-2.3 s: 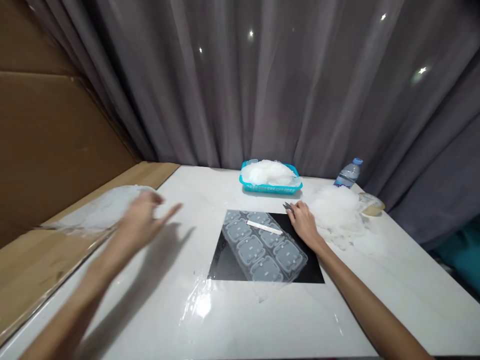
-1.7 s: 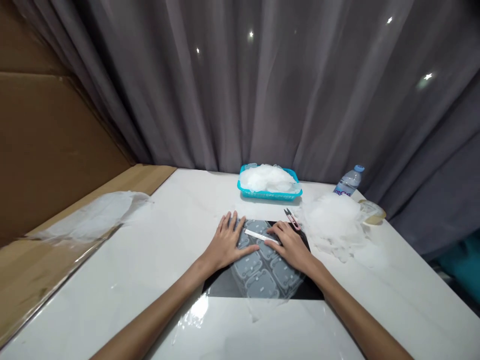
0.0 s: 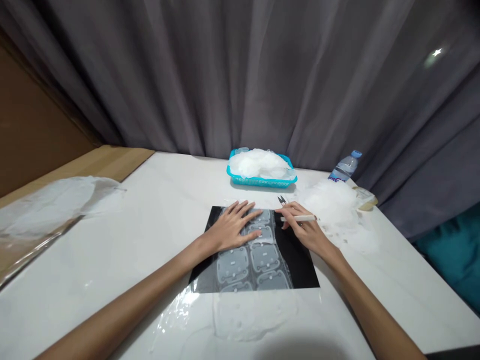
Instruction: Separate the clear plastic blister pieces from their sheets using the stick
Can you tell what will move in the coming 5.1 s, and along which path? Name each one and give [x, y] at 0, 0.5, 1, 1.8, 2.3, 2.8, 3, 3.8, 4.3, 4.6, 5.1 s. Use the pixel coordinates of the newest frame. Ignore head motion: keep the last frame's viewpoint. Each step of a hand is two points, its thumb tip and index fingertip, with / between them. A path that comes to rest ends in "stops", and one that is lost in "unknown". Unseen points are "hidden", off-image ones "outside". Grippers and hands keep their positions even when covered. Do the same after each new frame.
white flat stick: [299, 218] [293, 236] [290, 235] [289, 243] [284, 253] [296, 224] [290, 217] [284, 244] [291, 244] [285, 259] [287, 268]
clear plastic blister sheet: [251, 270] [250, 282] [251, 280] [250, 282] [249, 283] [251, 282] [249, 280] [250, 281] [252, 284] stops
clear plastic blister piece: [262, 234] [266, 256] [267, 256] [265, 256] [265, 258] [266, 217] [261, 216] [257, 223] [256, 225] [257, 232] [258, 241]
left hand: [261, 234]/[262, 211] [265, 252]/[265, 223] stops
right hand: [283, 213]/[277, 221] [270, 242]/[270, 242] [270, 241]/[269, 243] [271, 243]/[268, 246] [267, 247]/[261, 244] [276, 216]/[269, 216] [275, 208]/[269, 210] [268, 226]/[267, 221] [273, 224]/[272, 225] [268, 237]/[260, 235] [272, 248]/[267, 252]

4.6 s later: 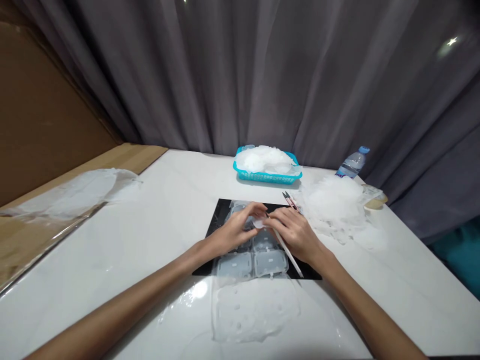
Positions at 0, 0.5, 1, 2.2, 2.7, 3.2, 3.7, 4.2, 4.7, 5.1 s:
white flat stick: [287, 250] [288, 259] [276, 248] [300, 249] [303, 226] [296, 239] [314, 217] [320, 229] [310, 240] [296, 161]
clear plastic blister sheet: [252, 270] [253, 272] [253, 274] [264, 268] [265, 271] [266, 273] [275, 263] [272, 253] stops
clear plastic blister piece: [259, 221] [260, 230] [265, 212] [252, 222] [255, 241] [255, 240] [252, 233] [261, 242] [267, 224] [279, 160]
left hand: [260, 227]/[267, 209] [258, 218]/[254, 222] [262, 214]/[262, 220] [254, 203]/[251, 216] [265, 237]/[268, 228] [266, 231]/[263, 232] [256, 217]/[251, 219] [265, 230]/[261, 231] [258, 219]/[257, 221] [260, 243]/[263, 224]
right hand: [269, 226]/[262, 224] [273, 237]/[268, 241] [259, 224]/[263, 223] [281, 220]/[277, 218] [282, 208]/[279, 213] [265, 227]/[266, 232] [297, 200]/[296, 205] [290, 209]/[289, 213] [281, 220]/[281, 224] [284, 150]/[282, 154]

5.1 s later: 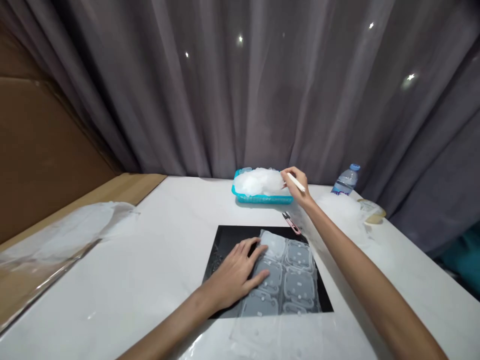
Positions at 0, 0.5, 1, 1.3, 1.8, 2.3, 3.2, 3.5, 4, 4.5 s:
white flat stick: [295, 182] [292, 173] [309, 174] [306, 185] hidden hidden [297, 172] [298, 171] [290, 259] [305, 216]
clear plastic blister piece: [279, 182] [281, 175] [296, 182] [294, 189] hidden hidden [290, 179] [287, 180] hidden hidden
clear plastic blister piece: [272, 245] [272, 245] [272, 245] [272, 245] [272, 245] [272, 245] [272, 245] [272, 245] [273, 241] [275, 225]
left hand: [268, 272]/[269, 250] [268, 261]/[263, 247] [263, 241]/[257, 249] [262, 246]/[258, 254] [264, 248]/[258, 256] [263, 249]/[258, 259] [265, 250]/[259, 259] [265, 251]/[260, 259] [268, 239]/[266, 246] [279, 267]/[268, 245]
right hand: [283, 172]/[281, 176] [283, 166]/[286, 166] [297, 170]/[300, 169] [297, 182]/[300, 179] unknown

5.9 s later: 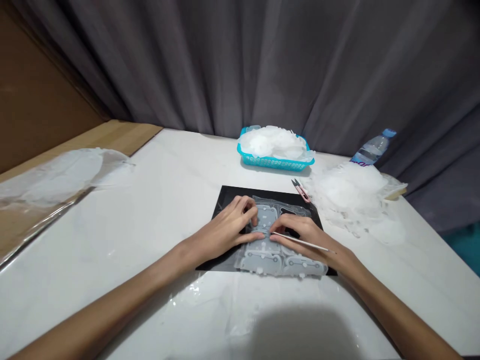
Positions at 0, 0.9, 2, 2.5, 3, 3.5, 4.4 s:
white flat stick: [300, 242] [296, 245] [298, 249] [320, 201] [323, 213] [304, 235] [314, 239]
clear plastic blister piece: [263, 219] [262, 219] [262, 212] [279, 191] [254, 210] [251, 213] [253, 215]
left hand: [266, 236]/[257, 227] [264, 239]/[264, 210] [265, 225]/[246, 221] [267, 230]/[243, 235] [265, 209]/[260, 214] [266, 212]/[246, 212] [268, 214]/[253, 210]
right hand: [274, 238]/[273, 236] [270, 237]/[266, 237] [272, 229]/[265, 224] [297, 182]/[293, 184] [285, 202]/[275, 194] [271, 222]/[267, 221] [279, 220]/[276, 224]

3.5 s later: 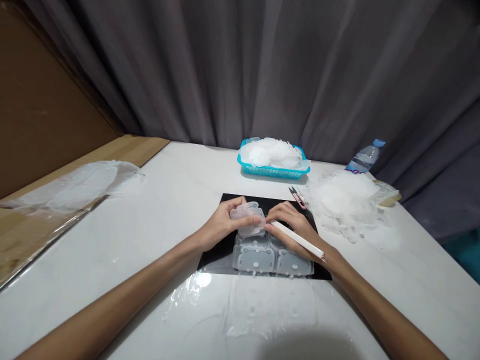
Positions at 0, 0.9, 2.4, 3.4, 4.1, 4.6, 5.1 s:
white flat stick: [298, 239] [306, 243] [275, 242] [281, 216] [282, 218] [302, 203] [285, 240]
clear plastic blister piece: [249, 219] [251, 221] [251, 214] [251, 223] [253, 225] [249, 231] [258, 233]
left hand: [262, 218]/[245, 218] [263, 219]/[251, 215] [262, 214]/[254, 211] [263, 223]/[259, 226] [266, 223]/[263, 223] [263, 229]/[256, 231] [267, 234]/[266, 233]
right hand: [267, 227]/[264, 226] [274, 225]/[271, 228] [261, 228]/[269, 234] [275, 222]/[274, 214] [269, 227]/[269, 231] [296, 203]/[297, 202] [272, 242]/[275, 238]

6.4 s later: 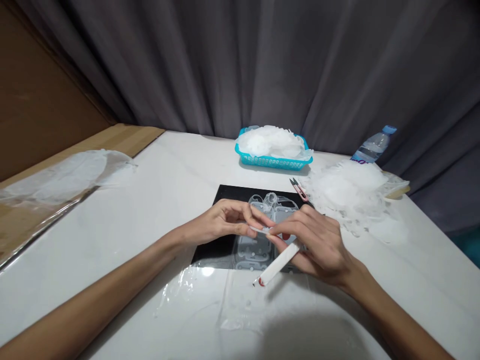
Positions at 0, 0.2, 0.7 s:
white flat stick: [279, 263] [303, 228] [283, 221]
clear plastic blister piece: [259, 229] [251, 214] [250, 113]
left hand: [260, 231]/[255, 231] [254, 202]/[247, 206] [258, 108]/[252, 117]
right hand: [276, 235]/[274, 234] [288, 207]/[295, 205] [278, 205]/[281, 196]

